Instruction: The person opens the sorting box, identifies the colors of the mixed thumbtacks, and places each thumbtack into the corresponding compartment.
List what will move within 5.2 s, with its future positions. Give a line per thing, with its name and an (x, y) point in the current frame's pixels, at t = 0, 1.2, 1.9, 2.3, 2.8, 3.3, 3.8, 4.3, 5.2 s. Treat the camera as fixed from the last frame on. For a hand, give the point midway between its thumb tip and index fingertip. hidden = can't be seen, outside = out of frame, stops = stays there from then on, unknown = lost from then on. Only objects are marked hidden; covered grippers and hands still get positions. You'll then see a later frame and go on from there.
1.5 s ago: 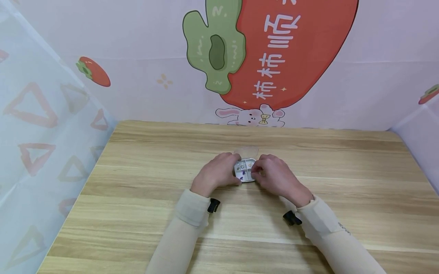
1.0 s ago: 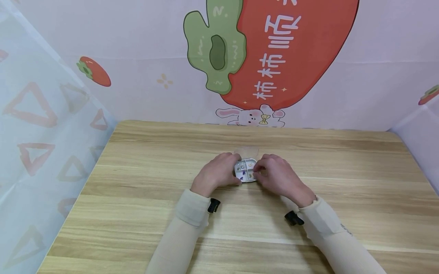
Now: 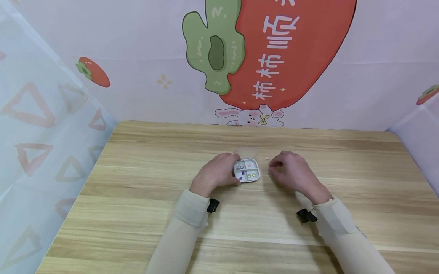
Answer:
pale thumbtack: (268, 159) (268, 159) (269, 159) (268, 159) (268, 159) (267, 161) (266, 165) (262, 166) (253, 164)
right hand: (267, 169) (273, 165) (267, 160) (266, 159) (266, 160) (266, 161) (264, 166) (260, 169) (251, 166)

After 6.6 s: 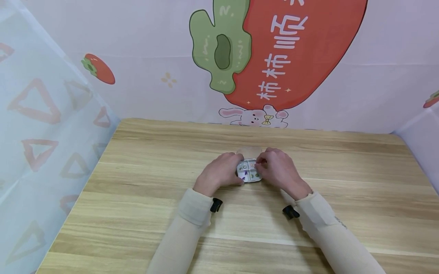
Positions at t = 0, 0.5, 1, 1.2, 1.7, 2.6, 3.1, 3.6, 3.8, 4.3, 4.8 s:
right hand: (254, 165) (261, 163) (268, 157) (266, 156) (264, 153) (259, 155) (262, 157) (262, 158) (257, 160) (253, 164) (252, 165)

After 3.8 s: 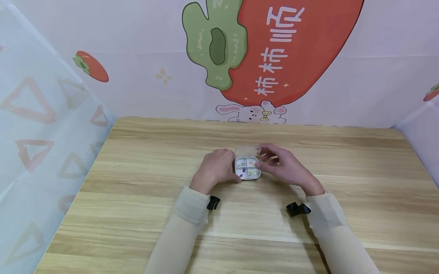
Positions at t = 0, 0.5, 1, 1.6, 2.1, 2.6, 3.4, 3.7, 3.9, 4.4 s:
right hand: (254, 157) (251, 162) (250, 162) (249, 166) stops

